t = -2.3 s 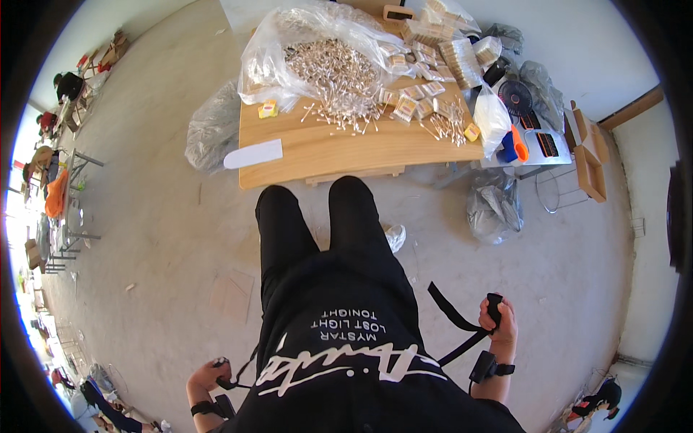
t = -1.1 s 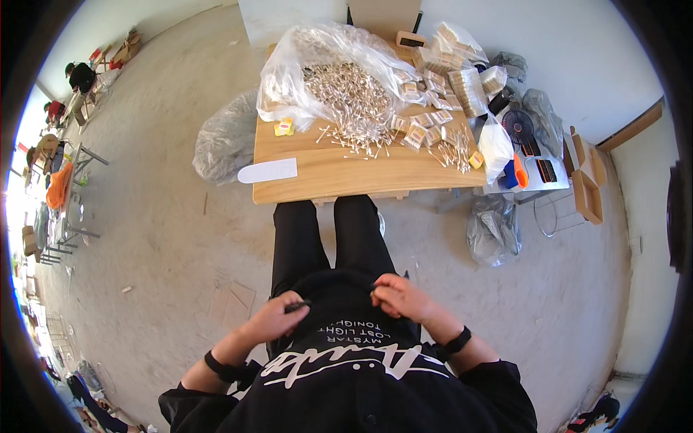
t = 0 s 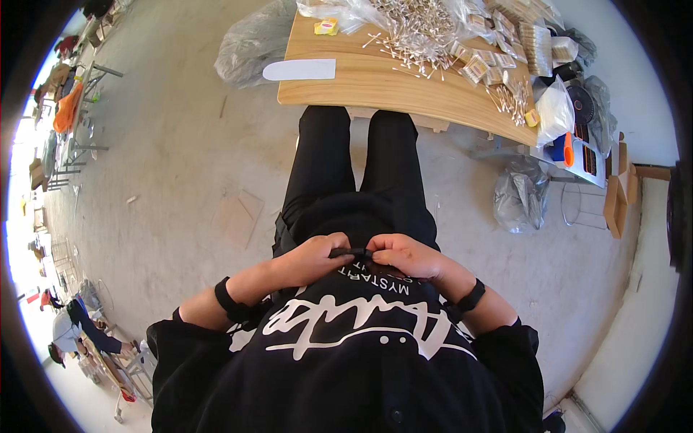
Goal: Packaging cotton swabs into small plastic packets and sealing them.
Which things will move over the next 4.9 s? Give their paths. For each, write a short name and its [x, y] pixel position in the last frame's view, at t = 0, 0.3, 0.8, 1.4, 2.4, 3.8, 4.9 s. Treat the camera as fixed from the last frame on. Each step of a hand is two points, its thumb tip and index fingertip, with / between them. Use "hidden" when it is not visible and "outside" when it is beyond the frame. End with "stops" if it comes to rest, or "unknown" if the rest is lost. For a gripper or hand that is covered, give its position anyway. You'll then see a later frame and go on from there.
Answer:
stool with brown woven seat: hidden hidden hidden hidden [351, 214] [363, 231] [332, 174]
left hand: [353, 258]/[343, 256] [352, 263]/[345, 260] [344, 272]/[346, 253] [317, 259]/[323, 240] [282, 211]/[274, 208] [358, 240]/[347, 242] [330, 96]/[327, 69]
right hand: [370, 257]/[365, 263] [372, 261]/[365, 265] [358, 271]/[364, 263] [407, 238]/[400, 230] [431, 208]/[437, 206] [448, 178]/[448, 180] [381, 94]/[384, 93]

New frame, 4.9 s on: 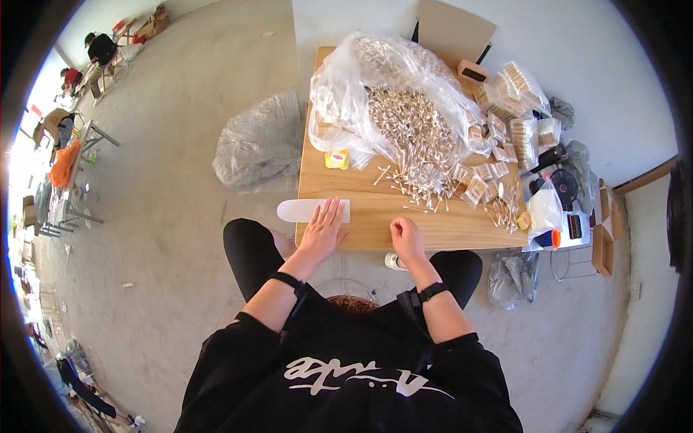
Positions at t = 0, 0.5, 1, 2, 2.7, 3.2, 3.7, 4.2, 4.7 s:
small clear plastic packet: hidden hidden hidden [440, 187] [427, 180] [371, 265] [397, 281] [375, 286] [349, 267]
left hand: [344, 232]/[342, 204] [351, 234]/[348, 206] [359, 246]/[349, 216] [340, 242]/[328, 214] [347, 261]/[340, 245] [372, 241]/[371, 244] [380, 258]/[380, 263] [373, 253]/[370, 265] [358, 287]/[352, 265]
right hand: [392, 226]/[394, 225] [391, 229]/[392, 228] [390, 225]/[392, 224] [439, 192]/[450, 188] [425, 192]/[427, 192] [384, 251]/[380, 253] [391, 250]/[391, 258] [407, 250]/[392, 258] [361, 277]/[345, 268]

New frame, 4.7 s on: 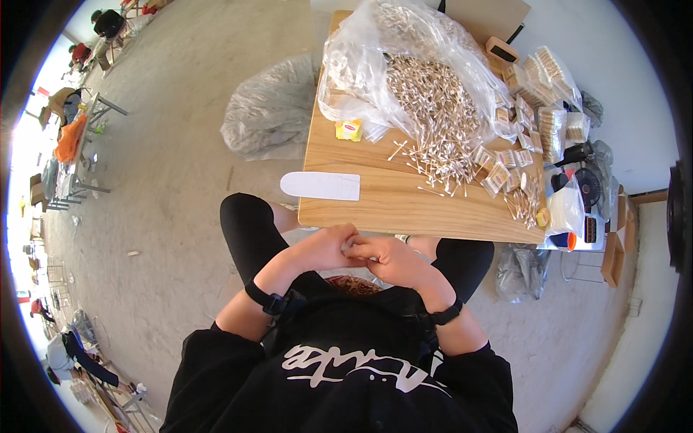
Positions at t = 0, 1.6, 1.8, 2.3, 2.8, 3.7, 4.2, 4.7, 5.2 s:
small clear plastic packet: [353, 249] [285, 181] [289, 181] [293, 184] [289, 187] [293, 183] [298, 184] stops
left hand: [361, 272]/[357, 246] [301, 194]/[317, 163] [301, 200]/[314, 165] [302, 199]/[312, 167] [272, 167]/[262, 163] [306, 194]/[319, 170] [314, 199]/[322, 169] [313, 199]/[319, 171] [347, 204]/[344, 173]
right hand: [366, 261]/[348, 251] [417, 213]/[416, 209] [417, 212]/[415, 209] [417, 211]/[416, 208] [420, 212]/[418, 209] [418, 211]/[417, 209] [418, 212]/[417, 209] [420, 211]/[418, 209] [425, 211]/[423, 209]

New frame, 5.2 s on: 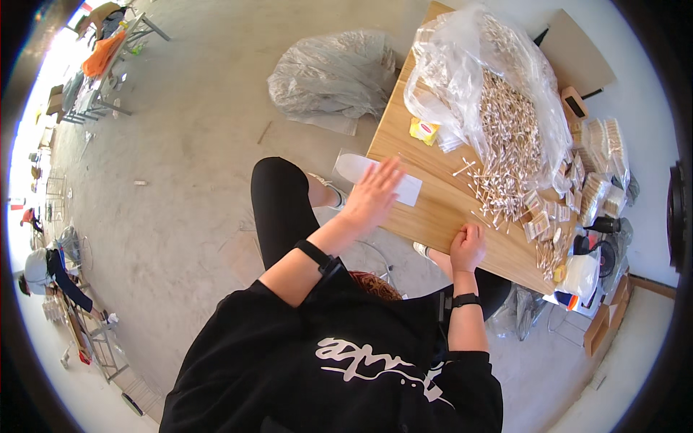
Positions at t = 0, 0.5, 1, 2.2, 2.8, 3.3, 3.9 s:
left hand: [397, 203]/[405, 172] [395, 214]/[394, 179] [430, 221]/[443, 194] [429, 220]/[440, 194] stops
right hand: [465, 232]/[464, 230] [463, 231]/[462, 230] [459, 229]/[460, 227] [473, 208]/[479, 206] [453, 206]/[458, 207] [467, 211]/[471, 210] [457, 187]/[467, 186]

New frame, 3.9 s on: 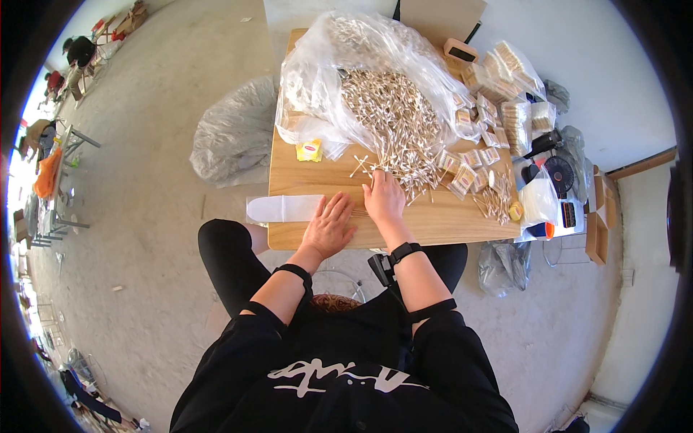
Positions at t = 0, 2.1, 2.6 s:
right hand: [366, 185]/[375, 179] [375, 199]/[372, 195] [385, 212]/[384, 206]

